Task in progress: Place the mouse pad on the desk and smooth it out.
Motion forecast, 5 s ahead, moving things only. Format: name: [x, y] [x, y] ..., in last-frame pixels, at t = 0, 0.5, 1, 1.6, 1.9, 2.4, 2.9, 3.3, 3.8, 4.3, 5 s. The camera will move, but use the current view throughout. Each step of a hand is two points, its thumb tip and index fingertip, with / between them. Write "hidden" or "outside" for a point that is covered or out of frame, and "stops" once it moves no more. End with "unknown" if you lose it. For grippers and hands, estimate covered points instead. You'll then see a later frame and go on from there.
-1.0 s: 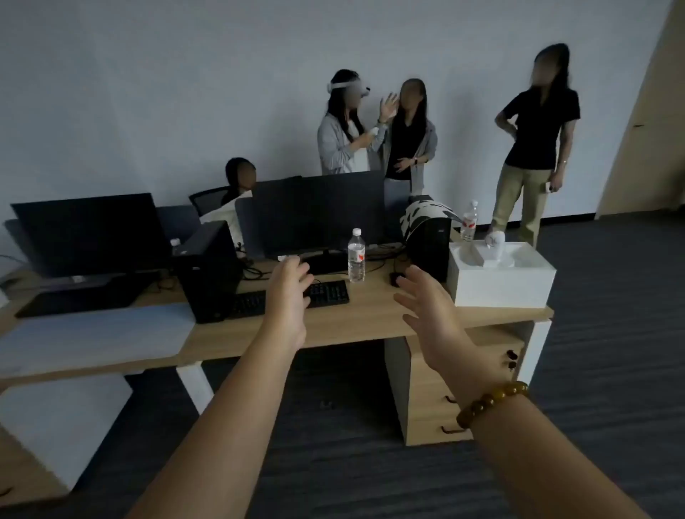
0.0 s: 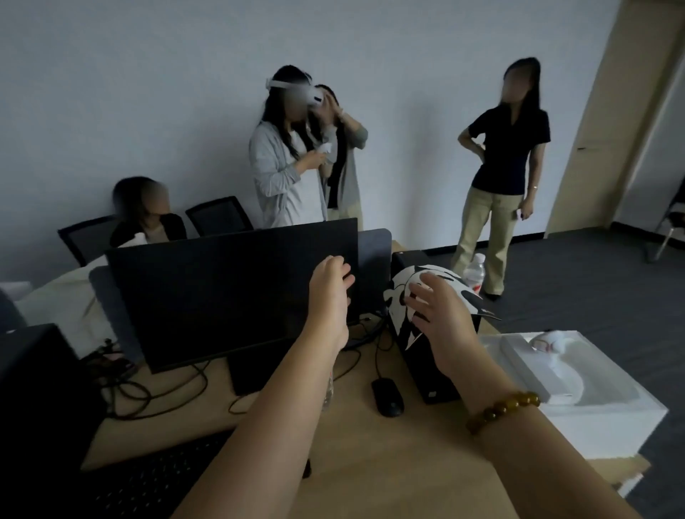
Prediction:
panda mouse pad: [428, 294] [430, 299] [430, 313] [379, 329] [363, 422] [379, 480] [384, 492] [387, 492] [387, 491] [386, 484] [386, 484]
left hand: [340, 263]/[336, 256] [405, 279]/[404, 276] [389, 294]/[389, 304] [319, 302]/[308, 307] [303, 393]/[289, 402] [342, 469]/[315, 473] [349, 480]/[308, 475] [371, 457]/[353, 433] [375, 467]/[356, 452] outside/[348, 501] [368, 464]/[344, 444]
right hand: [424, 277]/[418, 274] [454, 274]/[451, 278] [460, 283]/[483, 297] [432, 294]/[450, 297] [414, 387]/[430, 392] [419, 454]/[443, 452] [424, 472]/[451, 462] [389, 483]/[391, 448] [382, 467]/[372, 438] [412, 460]/[421, 432] [375, 407]/[395, 387]

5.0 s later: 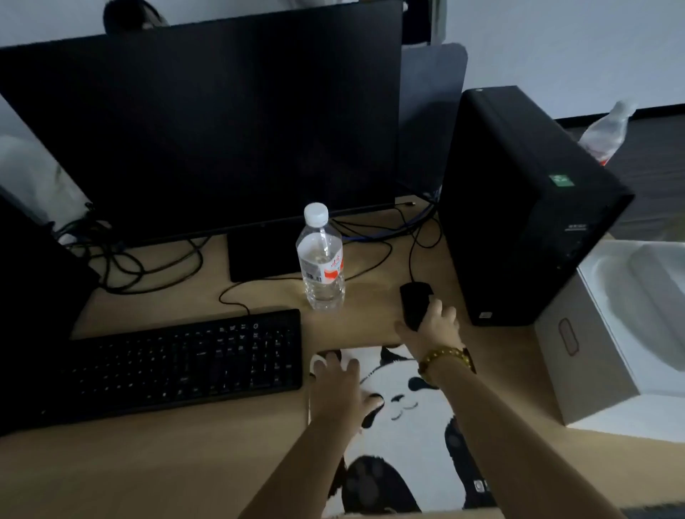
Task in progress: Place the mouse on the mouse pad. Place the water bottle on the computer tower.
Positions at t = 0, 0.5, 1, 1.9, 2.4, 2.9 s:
black wired mouse: [416, 303] [416, 300] [415, 418] [422, 392] [427, 371] hidden
clear water bottle with white cap: [321, 260] [321, 260] [321, 260] [319, 260] [428, 143] [631, 30]
left hand: [376, 390]/[351, 358] [380, 365]/[362, 338] [396, 460]/[351, 405] [325, 295]/[287, 260] [404, 256]/[407, 208] [607, 95]/[537, 43]
right hand: [398, 323]/[432, 299] [406, 319]/[442, 299] [391, 430]/[440, 395] [307, 261]/[332, 242] [420, 119]/[464, 68] outside

